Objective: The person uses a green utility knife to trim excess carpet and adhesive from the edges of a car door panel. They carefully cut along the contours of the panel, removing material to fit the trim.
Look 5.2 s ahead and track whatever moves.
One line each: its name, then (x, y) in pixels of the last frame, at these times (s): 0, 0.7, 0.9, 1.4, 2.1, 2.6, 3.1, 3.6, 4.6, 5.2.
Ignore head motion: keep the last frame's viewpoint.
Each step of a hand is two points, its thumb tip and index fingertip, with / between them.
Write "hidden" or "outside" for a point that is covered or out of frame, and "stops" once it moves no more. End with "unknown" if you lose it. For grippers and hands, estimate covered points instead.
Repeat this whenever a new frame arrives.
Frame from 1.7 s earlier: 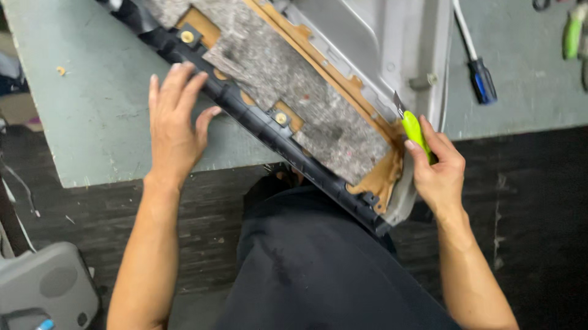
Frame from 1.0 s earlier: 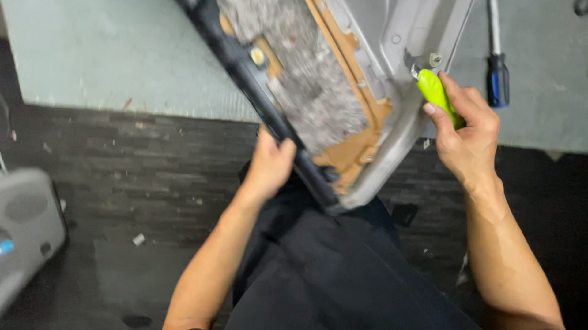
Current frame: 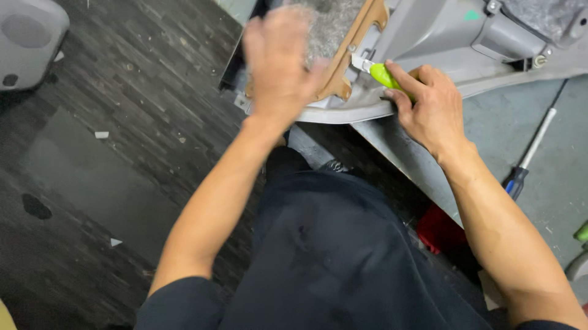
green utility knife: (387, 78) (378, 79) (377, 77) (365, 75) (364, 75) (365, 80) (369, 74) (367, 79) (411, 73) (359, 81)
gray car door panel with felt padding and brown trim: (409, 46) (408, 43) (417, 35) (430, 30) (417, 43) (414, 49) (415, 52) (413, 43) (413, 48) (408, 51)
left hand: (322, 68)/(299, 18) (362, 86)/(337, 2) (362, 85)/outside (349, 77)/outside (349, 79)/outside (351, 78)/outside (352, 74)/outside (348, 83)/outside stops
right hand: (389, 98)/(388, 70) (382, 95)/(379, 69) (379, 96)/(377, 68) (365, 89)/(368, 63) (361, 94)/(367, 66) (359, 95)/(367, 68) (360, 91)/(367, 62) (363, 97)/(368, 69) (401, 82)/(421, 60) (354, 96)/(363, 70)

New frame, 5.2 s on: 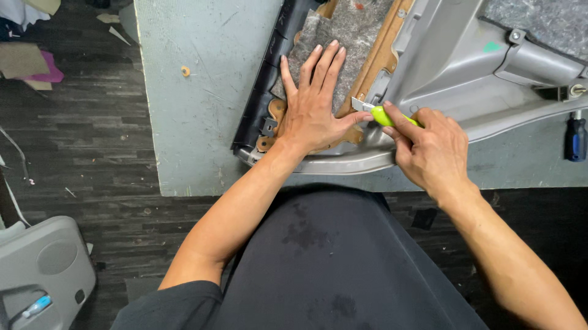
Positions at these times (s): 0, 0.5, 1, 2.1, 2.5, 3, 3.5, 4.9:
green utility knife: (386, 116) (384, 113) (385, 113) (385, 108) (421, 84) (440, 58) (434, 53) (425, 54)
gray car door panel with felt padding and brown trim: (418, 64) (414, 68) (416, 65) (417, 71) (424, 65) (445, 45) (453, 36) (451, 38)
left hand: (374, 120)/(342, 48) (373, 117)/(342, 48) (374, 119)/(341, 46) (370, 113)/(340, 44) (370, 111)/(340, 42) (364, 93)/(352, 59) (400, 10)/outside outside
right hand: (388, 131)/(385, 105) (386, 128)/(386, 103) (386, 127)/(386, 102) (386, 123)/(386, 97) (429, 89)/(416, 88) (437, 72)/(449, 46) (428, 71)/(439, 43) (419, 70)/(437, 43)

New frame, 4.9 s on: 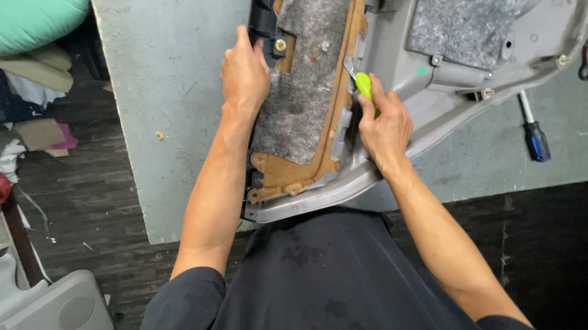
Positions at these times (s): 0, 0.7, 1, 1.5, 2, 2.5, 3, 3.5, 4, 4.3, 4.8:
green utility knife: (365, 86) (372, 88) (368, 88) (369, 87) (364, 82) (359, 87) (369, 76) (374, 82) (372, 82) (368, 77) (361, 69)
right hand: (363, 100)/(372, 76) (374, 99)/(375, 76) (370, 100)/(371, 76) (371, 98)/(371, 77) (367, 95)/(372, 74) (355, 101)/(365, 80) (374, 84)/(373, 64) (378, 96)/(379, 76) (379, 92)/(374, 77) (372, 86)/(371, 71) (364, 83)/(363, 65)

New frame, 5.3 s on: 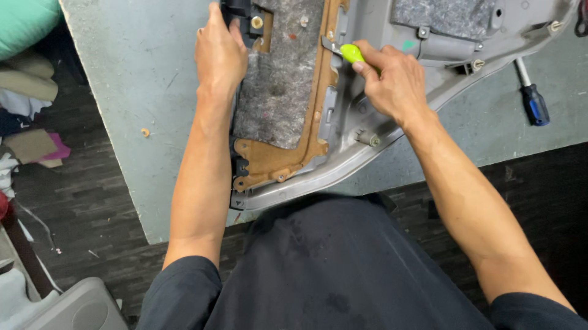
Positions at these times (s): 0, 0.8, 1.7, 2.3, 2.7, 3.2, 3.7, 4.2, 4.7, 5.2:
green utility knife: (353, 54) (358, 49) (412, 84) (417, 86) (402, 85) outside outside outside outside outside
gray car door panel with felt padding and brown trim: (372, 48) (377, 48) (384, 53) (402, 30) (404, 11) (405, 3) (396, 21) (397, 26) (401, 23) (398, 20)
left hand: (235, 22)/(224, 8) (234, 23)/(223, 13) (264, 18)/outside outside outside outside outside outside outside outside
right hand: (360, 66)/(356, 48) (357, 67)/(358, 44) (421, 69)/(401, 69) (428, 73)/(407, 75) (404, 84)/(396, 68) outside outside outside outside outside

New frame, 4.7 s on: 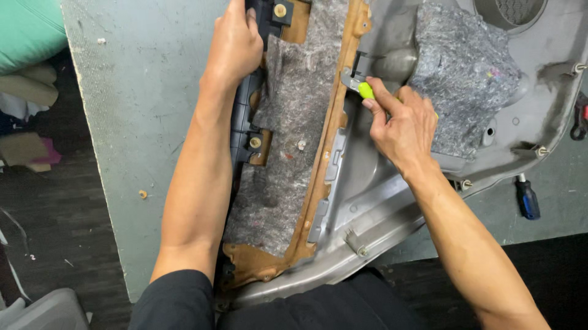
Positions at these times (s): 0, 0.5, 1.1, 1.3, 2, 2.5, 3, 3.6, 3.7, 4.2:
green utility knife: (367, 91) (364, 86) (358, 84) (363, 84) (362, 86) (373, 74) (364, 80) (368, 88) (366, 91) (374, 113)
left hand: (250, 7)/outside (249, 8)/(249, 6) (246, 13)/(247, 10) (246, 12)/(248, 13) (246, 11)/(247, 6) (247, 12)/outside (244, 13)/outside (247, 14)/outside (247, 13)/outside (248, 13)/outside
right hand: (368, 100)/(369, 78) (365, 96)/(364, 73) (358, 97)/(360, 74) (367, 96)/(365, 77) (362, 101)/(366, 78) (379, 80)/(368, 77) (371, 83)/(377, 93) (370, 86)/(378, 109) (368, 87)/(375, 105) (370, 88)/(368, 115)

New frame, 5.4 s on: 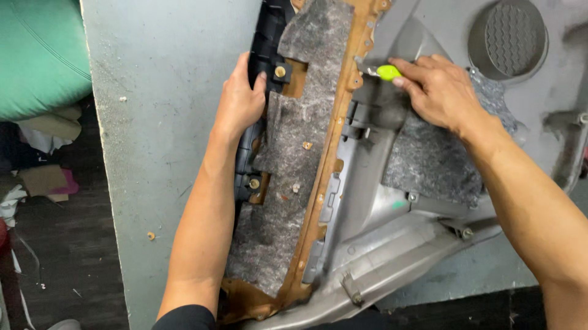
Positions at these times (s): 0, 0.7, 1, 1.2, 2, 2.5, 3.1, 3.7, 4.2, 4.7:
green utility knife: (390, 72) (389, 68) (387, 69) (387, 65) (382, 73) (377, 70) (377, 75) (375, 70) (375, 64) (392, 74)
right hand: (398, 82)/(394, 61) (396, 78)/(388, 58) (398, 76)/(390, 59) (404, 72)/(389, 54) (388, 82)/(384, 66) (386, 79)/(381, 61) (382, 86)/(380, 69) (380, 79)/(378, 63) (380, 77)/(377, 58) (396, 68)/(393, 73)

